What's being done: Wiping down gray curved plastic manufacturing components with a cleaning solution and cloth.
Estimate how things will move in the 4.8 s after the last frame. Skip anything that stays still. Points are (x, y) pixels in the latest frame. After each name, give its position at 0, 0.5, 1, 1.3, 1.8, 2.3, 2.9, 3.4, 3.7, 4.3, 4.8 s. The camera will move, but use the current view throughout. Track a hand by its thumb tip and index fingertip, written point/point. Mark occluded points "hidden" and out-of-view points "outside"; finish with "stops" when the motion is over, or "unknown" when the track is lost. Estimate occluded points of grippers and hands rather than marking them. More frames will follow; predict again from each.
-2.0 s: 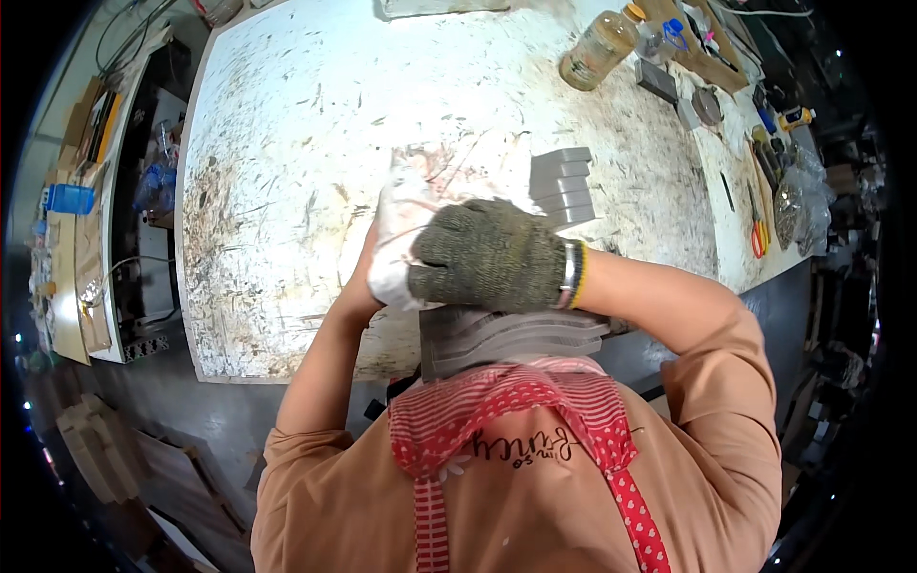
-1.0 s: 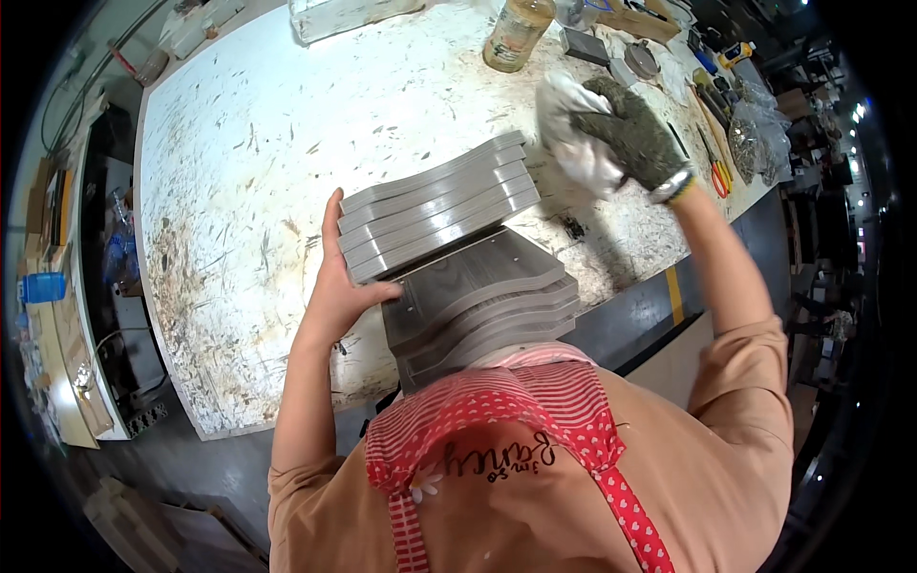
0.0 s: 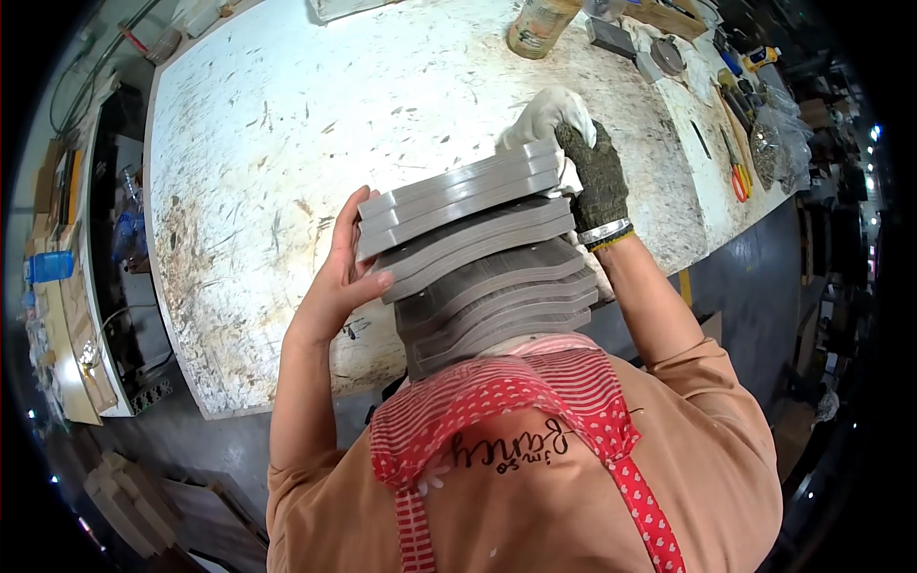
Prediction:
white stained cloth: (552, 120) (623, 135) (593, 121) (436, 154) (433, 157) (378, 188) (591, 137) (562, 188) (569, 182) (437, 134) (392, 156)
stack of gray curved panels: (476, 251) (476, 243) (470, 249) (470, 291) (481, 287) (482, 287) (481, 242) (475, 249) (469, 246) (477, 269) (473, 284)
left hand: (395, 279)/(365, 191) (380, 252)/(369, 192) (410, 255)/(355, 173) (417, 243)/(385, 188) (423, 227)/(380, 170) (399, 232)/(369, 179) (410, 231)/(365, 171) (363, 240)/(373, 178) (371, 228)/(351, 175) (399, 204)/(373, 165) (402, 214)/(374, 170)
right hand: (553, 137)/(559, 121) (649, 148)/(678, 124) (593, 167)/(598, 117) (445, 244)/(404, 235) (459, 255)/(416, 237) (429, 200)/(395, 167) (593, 124)/(600, 104) (553, 180)/(552, 157) (572, 180)/(574, 159) (442, 216)/(410, 206) (410, 211)/(384, 194)

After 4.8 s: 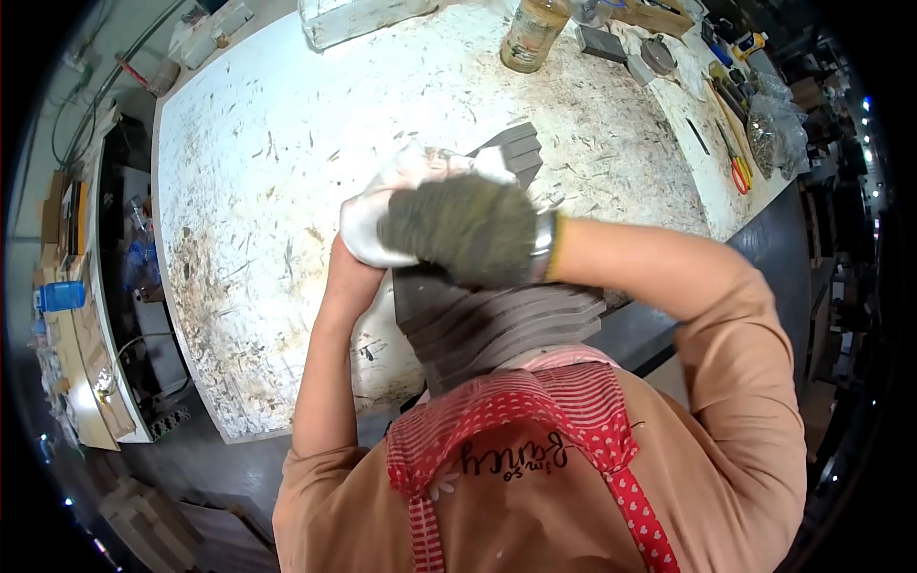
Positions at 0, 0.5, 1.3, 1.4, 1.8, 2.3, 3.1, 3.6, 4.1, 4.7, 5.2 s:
white stained cloth: (398, 183) (624, 141) (554, 168) (556, 165) (536, 133) (370, 186) (536, 114) (371, 190) (410, 141) (568, 124) (571, 132)
stack of gray curved panels: (484, 301) (485, 258) (490, 270) (491, 269) (479, 259) (477, 279) (477, 264) (491, 274) (489, 281) (497, 271) (485, 259)
left hand: (412, 238)/(381, 196) (407, 249)/(373, 211) (388, 290)/(398, 237) (386, 289)/(396, 238) (377, 222)/(370, 190) (396, 227)/(379, 190) (395, 215)/(381, 189) (397, 230)/(384, 199) (410, 234)/(397, 203) (372, 244)/(384, 230) (355, 268)/(360, 232)
right hand: (419, 236)/(393, 221) (628, 110)/(616, 74) (559, 185)/(565, 157) (560, 181)/(563, 156) (532, 133)/(533, 105) (418, 231)/(381, 214) (541, 188)/(528, 187) (429, 201)/(403, 183) (453, 165)/(427, 131) (579, 112)/(578, 83) (536, 228)/(535, 181)

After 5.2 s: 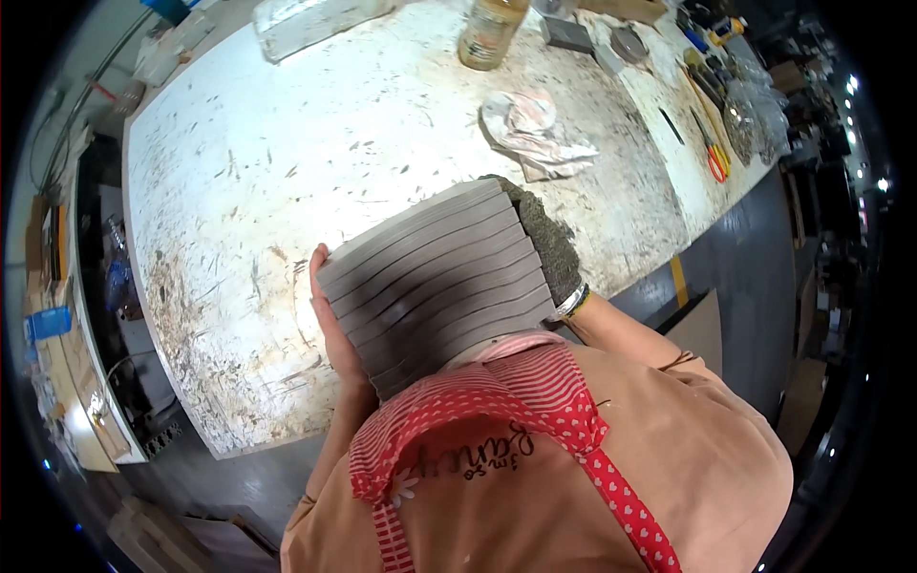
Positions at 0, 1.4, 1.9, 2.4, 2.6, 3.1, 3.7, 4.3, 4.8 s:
white stained cloth: (533, 135) (515, 132) (612, 132) (491, 241) (468, 221) (497, 231) (543, 196) (529, 189) (480, 209)
stack of gray curved panels: (437, 279) (423, 271) (423, 271) (438, 270) (436, 266) (437, 260) (441, 252) (424, 246) (415, 252)
left hand: (315, 289)/(320, 249) (331, 275)/(291, 227) (439, 268)/(393, 165) (476, 300)/(452, 189) (460, 294)/(441, 185) (468, 296)/(443, 186) (466, 266)/(444, 184) (439, 211)/(433, 158) (420, 204)/(409, 152)
right hand: (497, 237)/(497, 187) (523, 123)/(549, 90) (604, 119)/(603, 90) (524, 262)/(514, 227) (508, 250)/(504, 225) (531, 236)/(530, 222) (555, 233)/(541, 198) (515, 223)/(517, 186) (505, 243)/(491, 212)

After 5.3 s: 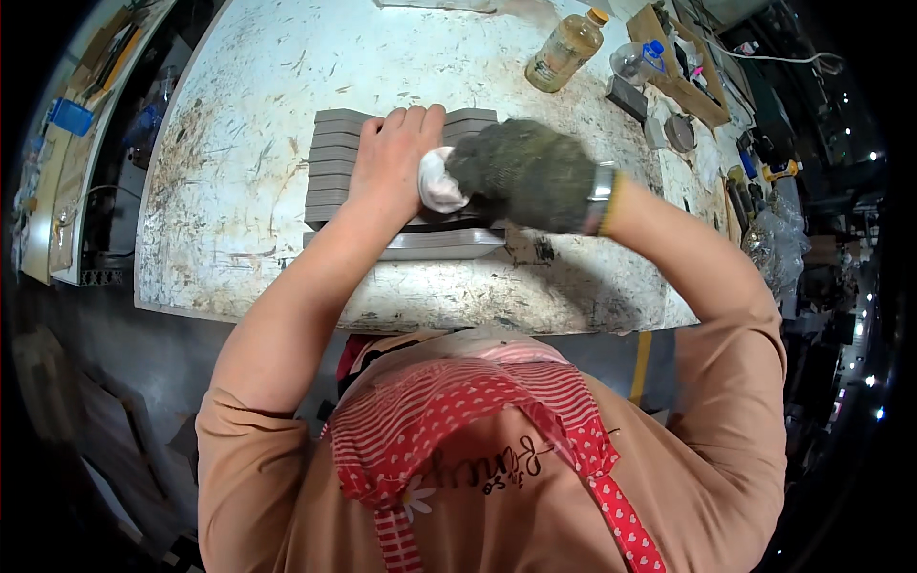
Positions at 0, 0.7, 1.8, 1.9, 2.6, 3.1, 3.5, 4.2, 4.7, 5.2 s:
white stained cloth: (441, 180) (616, 94) (626, 4) outside (557, 108) (559, 114) (581, 111) (562, 155) (516, 185) (520, 206)
stack of gray curved panels: (408, 183) (403, 181) (399, 198) (399, 198) (399, 198) (399, 198) (399, 198) (399, 198) (408, 229) (423, 257)
bottle of yellowish liquid with orange cap: (566, 52) (566, 52) (579, 39) (555, 19) (516, 45) (511, 48) (540, 19) (531, 45) stops
left hand: (431, 147)/(434, 121) (427, 139)/(429, 116) (484, 90)/(473, 26) (539, 73)/(517, 4) (476, 51)/(498, 18) (481, 60)/(495, 24) (537, 44)/(525, 16) (476, 62)/(466, 36) (386, 200)/(381, 163) (394, 234)/(392, 204)
right hand: (487, 192)/(471, 164) (619, 115)/(608, 101) (615, 20)/outside (590, 6)/outside (597, 80)/(573, 65) (593, 98)/(568, 83) (614, 106)/(597, 84) (590, 143)/(569, 127) (550, 166)/(520, 152) (556, 198)/(532, 179)

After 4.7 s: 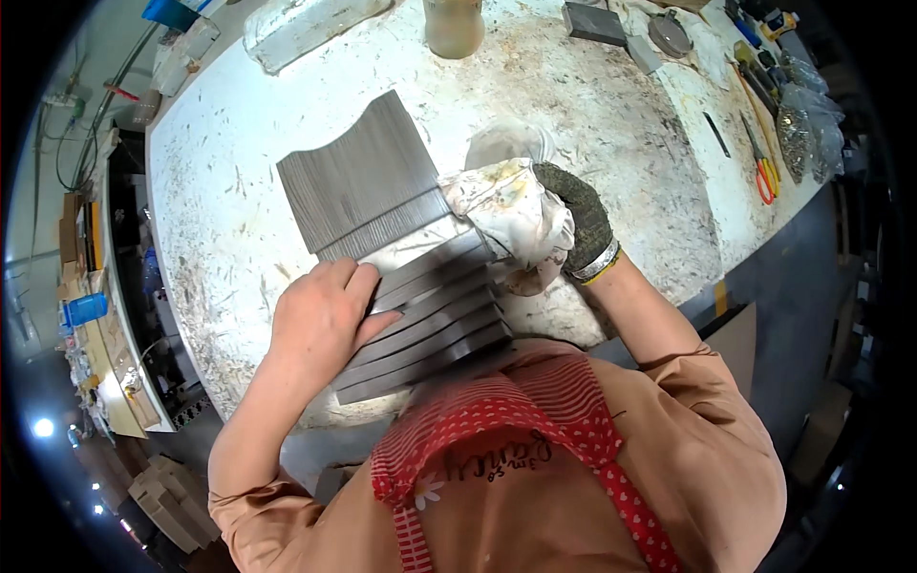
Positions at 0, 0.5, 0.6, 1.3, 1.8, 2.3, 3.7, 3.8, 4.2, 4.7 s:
white stained cloth: (513, 215) (526, 244) (527, 246) (557, 236) (534, 225) (606, 237) (447, 312) (467, 316) (494, 310) (591, 240)
stack of gray curved panels: (423, 315) (449, 334) (451, 336) (440, 324) (442, 325) (449, 343) (420, 347) (425, 343) (430, 337) (441, 335)
left hand: (385, 313)/(360, 282) (409, 339)/(392, 321) (413, 341)/(397, 321) (412, 305)/(414, 268) (415, 337)/(414, 267) (443, 364)/(445, 287) (446, 338)/(440, 287) (448, 335)/(442, 283) stops
right hand: (542, 177)/(502, 170) (563, 222)/(527, 207) (563, 222)/(527, 209) (593, 198)/(556, 181) (562, 197)/(530, 182) (588, 287)/(601, 215) (491, 358)/(455, 326) (519, 359)/(476, 334) (545, 338)/(504, 321) (622, 252)/(606, 229)

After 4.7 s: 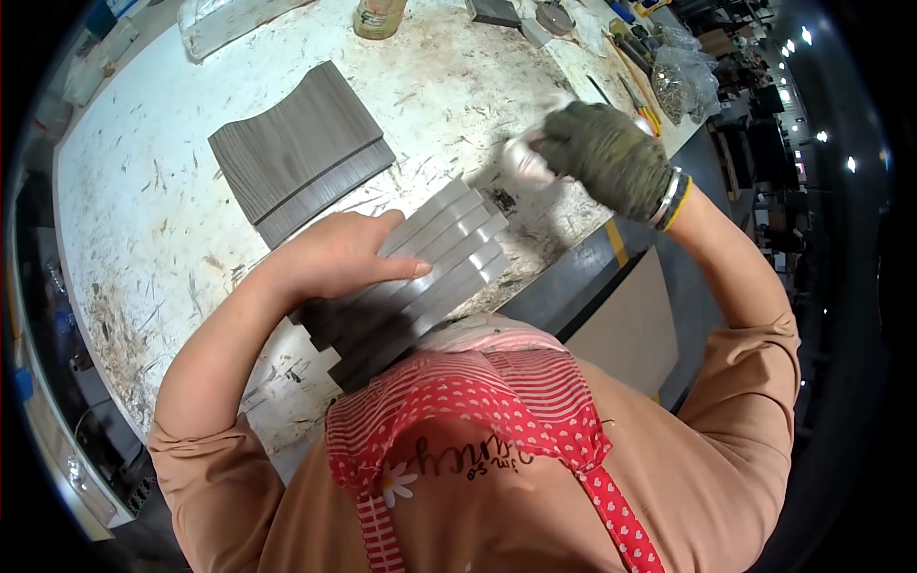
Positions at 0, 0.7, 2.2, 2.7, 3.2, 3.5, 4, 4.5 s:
white stained cloth: (530, 160) (506, 169) (448, 184) (460, 186) (491, 181) (490, 178) (463, 157) (463, 154)
stack of gray curved panels: (401, 289) (416, 295) (409, 309) (415, 311) (418, 314) (416, 299) (395, 288) (402, 290)
pair of gray curved panels: (301, 150) (301, 150) (318, 181) (352, 228) (382, 226) (383, 231) hidden hidden
left hand: (426, 268)/(394, 223) (304, 247)/(370, 268) (312, 175)/(291, 145) (349, 228)/(328, 179) (357, 255)/(352, 187) (355, 297)/(345, 237) (261, 305)/(280, 263) (259, 299)/(297, 254)
right hand: (559, 165)/(542, 149) (500, 200)/(494, 182) (455, 218)/(454, 172) (456, 218)/(460, 168) (477, 216)/(493, 168) (482, 212)/(487, 177) (461, 188)/(466, 172) (463, 182)/(455, 157)

